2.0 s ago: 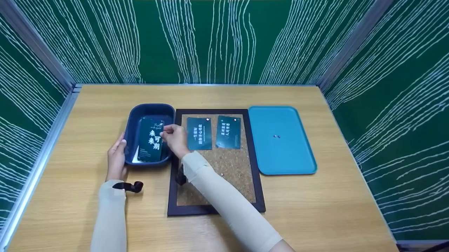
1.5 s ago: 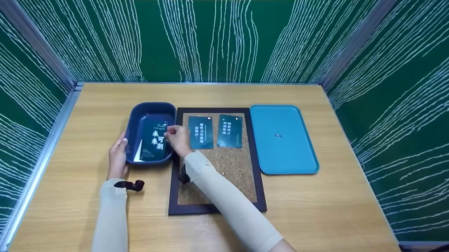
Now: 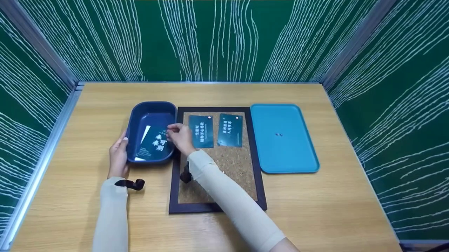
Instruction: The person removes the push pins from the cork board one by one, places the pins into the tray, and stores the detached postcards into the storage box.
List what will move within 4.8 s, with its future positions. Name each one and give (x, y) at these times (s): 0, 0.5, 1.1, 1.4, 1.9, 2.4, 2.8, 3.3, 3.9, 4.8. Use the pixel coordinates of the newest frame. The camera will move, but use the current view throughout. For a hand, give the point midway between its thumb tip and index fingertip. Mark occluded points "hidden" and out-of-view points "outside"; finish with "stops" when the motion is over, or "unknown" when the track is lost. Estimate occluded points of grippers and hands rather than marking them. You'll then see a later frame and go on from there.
left hand: (135, 131) (134, 131) (136, 124) (155, 116) (191, 113) (222, 122) (237, 129) (245, 131) stops
right hand: (176, 128) (177, 129) (194, 125) (206, 122) (228, 118) (245, 116) (251, 116) (250, 115) stops

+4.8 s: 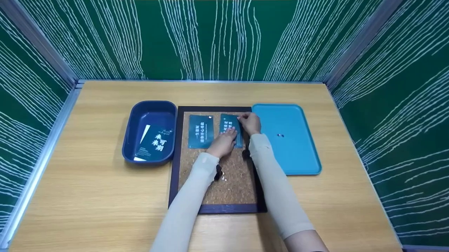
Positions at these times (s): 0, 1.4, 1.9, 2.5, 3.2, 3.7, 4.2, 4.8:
small silver push pin: (239, 118) (238, 117) (238, 117) (238, 118) (238, 118) (245, 119) (254, 120) (266, 121)
right hand: (248, 116) (248, 118) (250, 118) (249, 118) (248, 117) (255, 118) (264, 118) (276, 119)

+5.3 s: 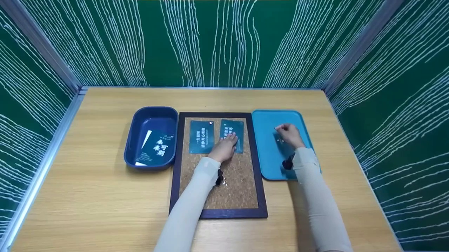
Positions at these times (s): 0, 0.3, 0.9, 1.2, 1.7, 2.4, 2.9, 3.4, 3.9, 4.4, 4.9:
small silver push pin: (275, 129) (279, 131) (281, 136) stops
right hand: (286, 128) (289, 129) (292, 134) (293, 135) (293, 136) (293, 136) (293, 136) (294, 133) (291, 127) (283, 121) (273, 119)

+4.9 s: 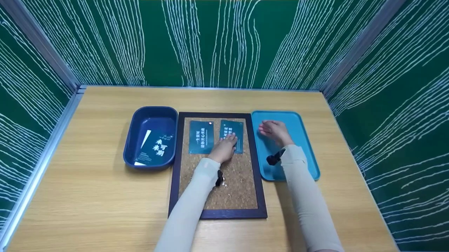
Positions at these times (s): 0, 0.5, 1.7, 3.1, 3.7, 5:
right hand: (272, 120) (264, 122) (257, 124) (256, 124) (255, 125) (250, 130)

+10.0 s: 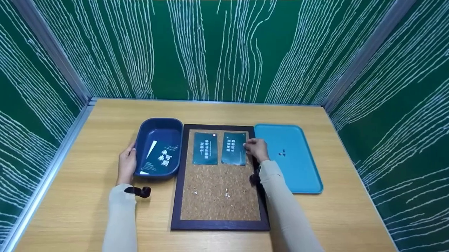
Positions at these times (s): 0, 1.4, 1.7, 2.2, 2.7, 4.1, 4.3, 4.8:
teal postcard with two lines of white text: (234, 149) (233, 148) (233, 147) (228, 143) (218, 141) (174, 144) (169, 147) (160, 150)
right hand: (253, 142) (254, 140) (253, 139) (249, 136) (239, 133) (196, 136) (191, 138) (181, 142)

